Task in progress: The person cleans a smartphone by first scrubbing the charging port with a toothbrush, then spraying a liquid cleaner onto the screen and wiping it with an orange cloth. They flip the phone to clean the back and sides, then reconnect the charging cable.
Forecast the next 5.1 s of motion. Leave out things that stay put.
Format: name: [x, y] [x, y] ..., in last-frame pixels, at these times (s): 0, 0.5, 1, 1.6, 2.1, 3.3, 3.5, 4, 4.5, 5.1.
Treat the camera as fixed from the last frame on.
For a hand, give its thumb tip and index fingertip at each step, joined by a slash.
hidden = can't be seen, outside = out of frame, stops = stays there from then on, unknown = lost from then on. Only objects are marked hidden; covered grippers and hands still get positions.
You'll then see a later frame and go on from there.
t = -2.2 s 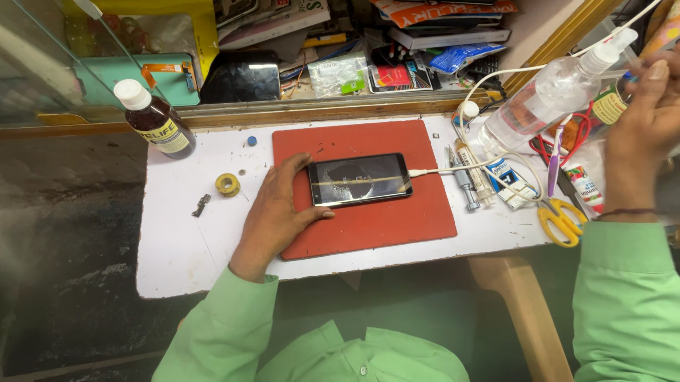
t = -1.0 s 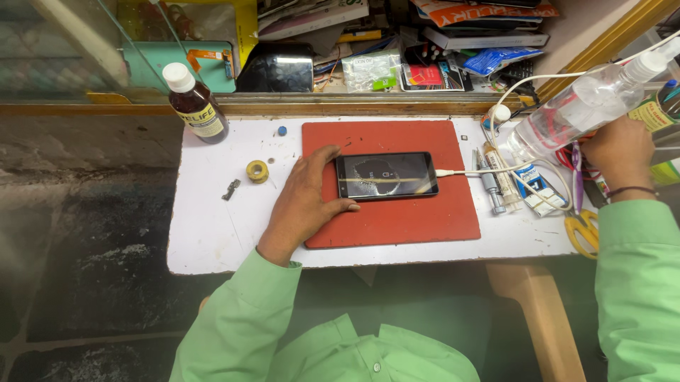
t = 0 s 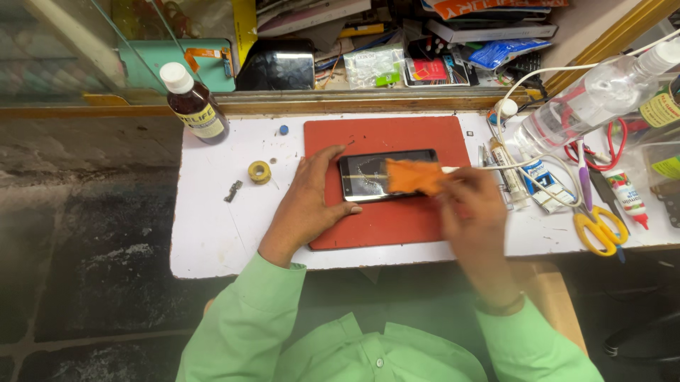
orange cloth: [414, 177] [392, 157] [421, 148] [336, 156] [336, 177] [350, 148] [364, 173] [425, 150] [357, 166] [360, 147]
left hand: [359, 211]/[339, 148] [356, 211]/[333, 148] [353, 211]/[330, 149] [348, 211]/[329, 149] [348, 209]/[330, 151] [349, 209]/[326, 148] [348, 211]/[324, 148] [336, 190]/[333, 158] [332, 190]/[336, 158] [339, 204]/[334, 149]
right hand: [453, 195]/[455, 181] [367, 224]/[389, 162] [367, 215]/[401, 157] [333, 231]/[362, 167] [332, 244]/[361, 179] [329, 219]/[362, 156] [348, 246]/[376, 178] [382, 214]/[424, 159] [334, 246]/[354, 174] [346, 211]/[373, 154]

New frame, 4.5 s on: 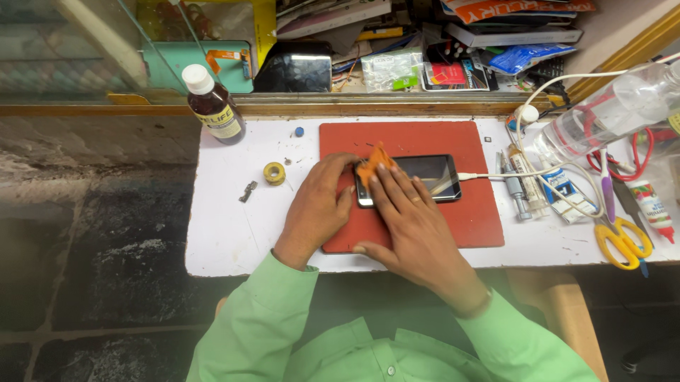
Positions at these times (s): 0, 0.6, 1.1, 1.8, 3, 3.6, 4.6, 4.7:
orange cloth: [374, 167] [377, 148] [382, 178] [368, 161] [369, 181] [454, 148] [450, 188] [429, 182]
left hand: [348, 191]/[353, 159] [355, 205]/[351, 149] [351, 200]/[348, 148] [352, 197]/[349, 145] [349, 198]/[344, 145] [352, 199]/[345, 144] stops
right hand: [350, 247]/[371, 175] [362, 212]/[391, 155] [353, 252]/[388, 183] [348, 236]/[376, 169] [338, 256]/[363, 182] [395, 197]/[441, 144] [392, 232]/[434, 172] [380, 240]/[418, 177]

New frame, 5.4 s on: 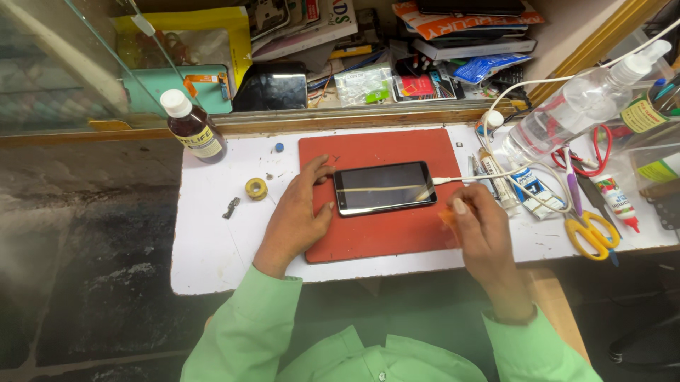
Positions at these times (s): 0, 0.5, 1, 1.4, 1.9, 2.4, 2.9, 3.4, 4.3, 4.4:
black smartphone: [385, 188] [384, 187] [384, 186] [383, 188] [385, 189] [382, 164] [375, 184] [383, 183] stops
orange cloth: [452, 220] [412, 189] [346, 193] [363, 174] [333, 198] [488, 172] [464, 193] [479, 197] stops
clear plastic spray bottle: [569, 110] [569, 110] [569, 110] [569, 110] [569, 110] [569, 110] [569, 110] [563, 112] [602, 180] [533, 229]
white charging cable: [491, 176] [491, 176] [491, 176] [491, 176] [491, 176] [484, 142] [478, 153] [485, 166] stops
left hand: [331, 208]/[325, 156] [331, 208]/[324, 155] [331, 209]/[325, 157] [336, 218]/[328, 157] [342, 220]/[330, 158] [353, 180]/[342, 177] [336, 173]/[327, 194] [364, 221]/[337, 159] [354, 216]/[334, 152] [355, 216]/[334, 152]
right hand: [452, 202]/[444, 200] [427, 189]/[419, 175] [371, 212]/[361, 196] [391, 200]/[378, 187] [366, 206]/[354, 196] [501, 190]/[498, 175] [479, 204]/[484, 187] [610, 77]/[667, 33] [572, 127]/[594, 85] [515, 164]/[521, 124]

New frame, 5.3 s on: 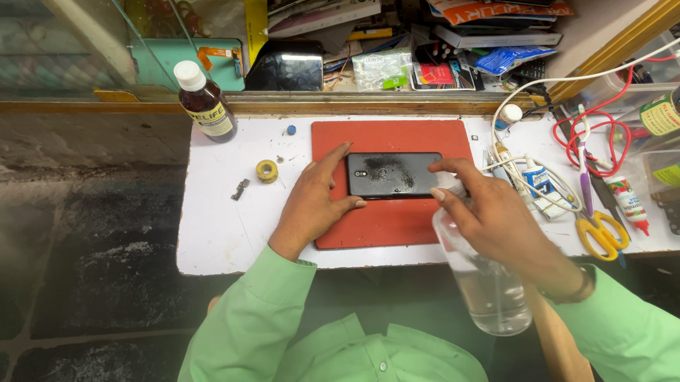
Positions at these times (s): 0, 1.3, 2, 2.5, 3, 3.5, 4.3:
orange cloth: [498, 192] [498, 192] [498, 192] [481, 182] [429, 172] [404, 173] [363, 174]
clear plastic spray bottle: [480, 265] hidden [590, 112] stops

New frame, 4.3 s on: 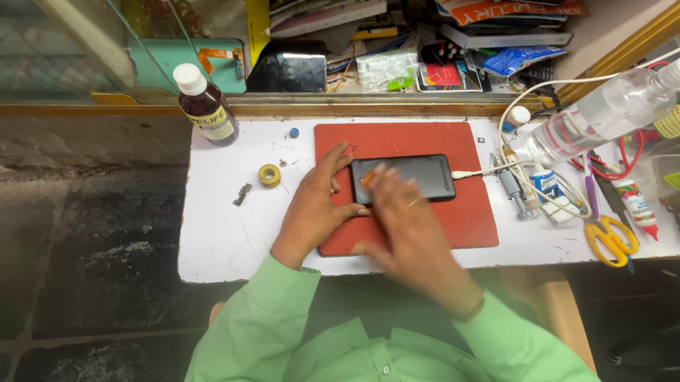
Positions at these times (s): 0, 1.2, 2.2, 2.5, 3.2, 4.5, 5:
black smartphone: [403, 178] [402, 183] [403, 179] [409, 183] [403, 180] [422, 189] [424, 186]
orange cloth: [370, 179] [369, 163] [388, 179] [362, 174] [422, 150] [360, 180] [361, 187]
white charging cable: [508, 164] [508, 164] [508, 164] [508, 164] [508, 164] [533, 174] [539, 174]
left hand: [366, 215]/[344, 143] [362, 217]/[338, 138] [360, 215]/[342, 141] [364, 215]/[345, 142] [375, 215]/[350, 142] [375, 194]/[379, 196] [374, 206]/[384, 191]
right hand: [363, 232]/[385, 168] [360, 218]/[384, 158] [362, 245]/[390, 180] [350, 243]/[381, 175] [385, 197]/[413, 152] [388, 216]/[373, 178] [394, 212]/[373, 183]

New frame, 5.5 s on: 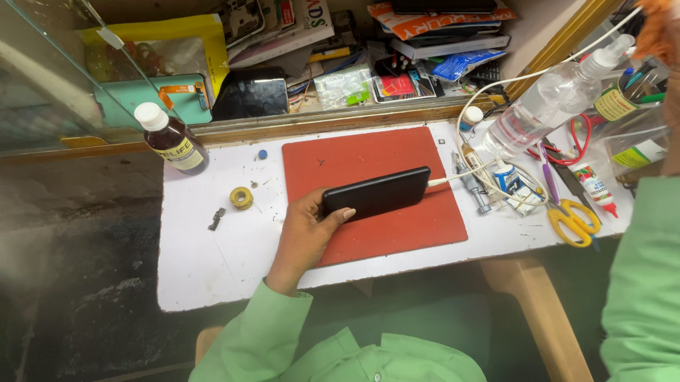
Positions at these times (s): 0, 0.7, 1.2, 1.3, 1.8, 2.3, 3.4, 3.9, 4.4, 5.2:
black smartphone: [376, 194] [377, 196] [376, 195] [376, 195] [369, 198] [370, 197] [411, 175] [441, 166] [396, 185] [359, 183]
orange cloth: [657, 30] [628, 59] [523, 160] [491, 171] [381, 174] [391, 172] [427, 158] [460, 189] [427, 204] hidden
white charging cable: [480, 168] [480, 168] [480, 168] [480, 168] [480, 168] [480, 168] [470, 132] [465, 166] stops
left hand: [350, 211]/[349, 203] [350, 212]/[348, 203] [350, 212]/[350, 203] [350, 212]/[348, 202] [349, 211]/[348, 198] [347, 211]/[346, 202] [418, 185]/[416, 165] [427, 178]/[406, 129] [373, 161]/[357, 135] [333, 203]/[324, 182]
right hand: [661, 17]/[640, 13] [616, 41]/[597, 55] [550, 144]/[523, 139] [515, 159]/[485, 152] [388, 187]/[377, 169] [410, 192]/[389, 164] [445, 172]/[436, 151] [422, 203]/[396, 179] [450, 201]/[439, 182] [409, 179]/[387, 159]

